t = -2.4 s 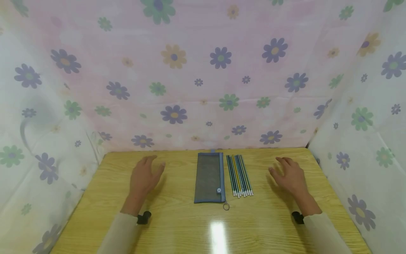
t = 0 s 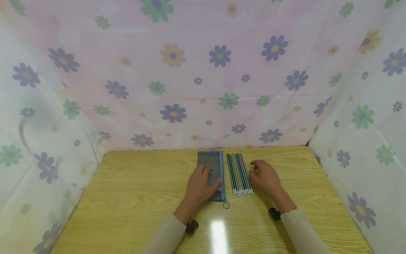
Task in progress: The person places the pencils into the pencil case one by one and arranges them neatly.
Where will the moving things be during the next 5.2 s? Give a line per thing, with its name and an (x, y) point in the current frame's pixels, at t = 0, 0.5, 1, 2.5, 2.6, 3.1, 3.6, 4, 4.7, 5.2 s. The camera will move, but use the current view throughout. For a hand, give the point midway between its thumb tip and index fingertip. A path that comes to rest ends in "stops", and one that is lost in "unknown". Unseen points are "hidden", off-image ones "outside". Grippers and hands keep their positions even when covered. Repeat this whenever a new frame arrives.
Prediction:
blue striped pencil: (247, 174) (247, 174) (247, 174) (248, 173) (248, 174) (241, 172) (235, 173) (229, 173) (224, 171) (222, 171)
right hand: (246, 167) (244, 170) (244, 173) (244, 175) (244, 175) (239, 174) (233, 174) (229, 174) (223, 172) (220, 173)

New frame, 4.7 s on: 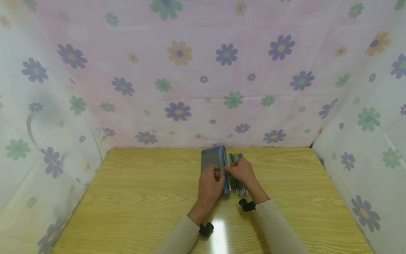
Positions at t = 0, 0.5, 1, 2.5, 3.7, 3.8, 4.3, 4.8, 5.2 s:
right hand: (226, 172) (223, 172) (221, 171) (244, 168) (245, 173) (245, 173) (243, 173) (243, 171) (239, 171)

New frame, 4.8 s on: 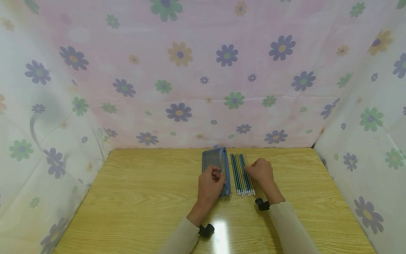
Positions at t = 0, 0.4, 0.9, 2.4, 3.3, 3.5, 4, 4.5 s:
blue striped pencil: (248, 173) (245, 173) (240, 172) (227, 170) hidden hidden hidden hidden
right hand: (244, 172) (240, 172) (235, 171) (221, 167) (228, 164) (231, 164) (238, 165) (243, 166)

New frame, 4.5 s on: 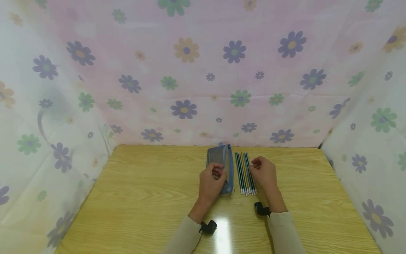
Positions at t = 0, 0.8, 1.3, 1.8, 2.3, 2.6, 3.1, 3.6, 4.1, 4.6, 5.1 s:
blue striped pencil: (251, 174) (251, 174) (251, 174) (254, 175) (254, 173) (253, 170) (247, 169) (241, 169) (236, 169) (232, 169) (230, 170)
right hand: (248, 165) (249, 172) (248, 174) (249, 176) (250, 175) (248, 173) (243, 169) (237, 167) (232, 168) (229, 168) (228, 168)

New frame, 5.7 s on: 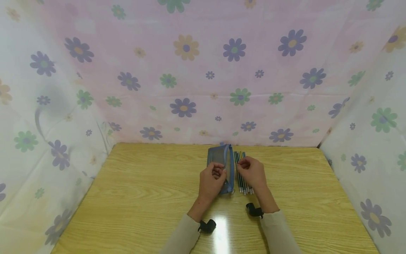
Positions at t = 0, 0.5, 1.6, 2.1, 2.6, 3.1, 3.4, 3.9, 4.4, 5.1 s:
dark striped pencil: (249, 173) (249, 173) (249, 173) (252, 174) (253, 173) (250, 172) (249, 171) (244, 170) (241, 169) (235, 168)
right hand: (234, 165) (242, 164) (245, 169) (246, 176) (247, 176) (244, 173) (243, 172) (240, 170) (237, 166) (232, 165)

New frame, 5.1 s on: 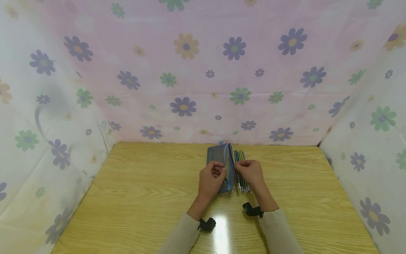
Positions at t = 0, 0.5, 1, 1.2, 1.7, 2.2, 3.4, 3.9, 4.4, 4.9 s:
right hand: (232, 164) (230, 164) (228, 165) (228, 164) (229, 164) (234, 162) (244, 167) (244, 169) (247, 175) (247, 174)

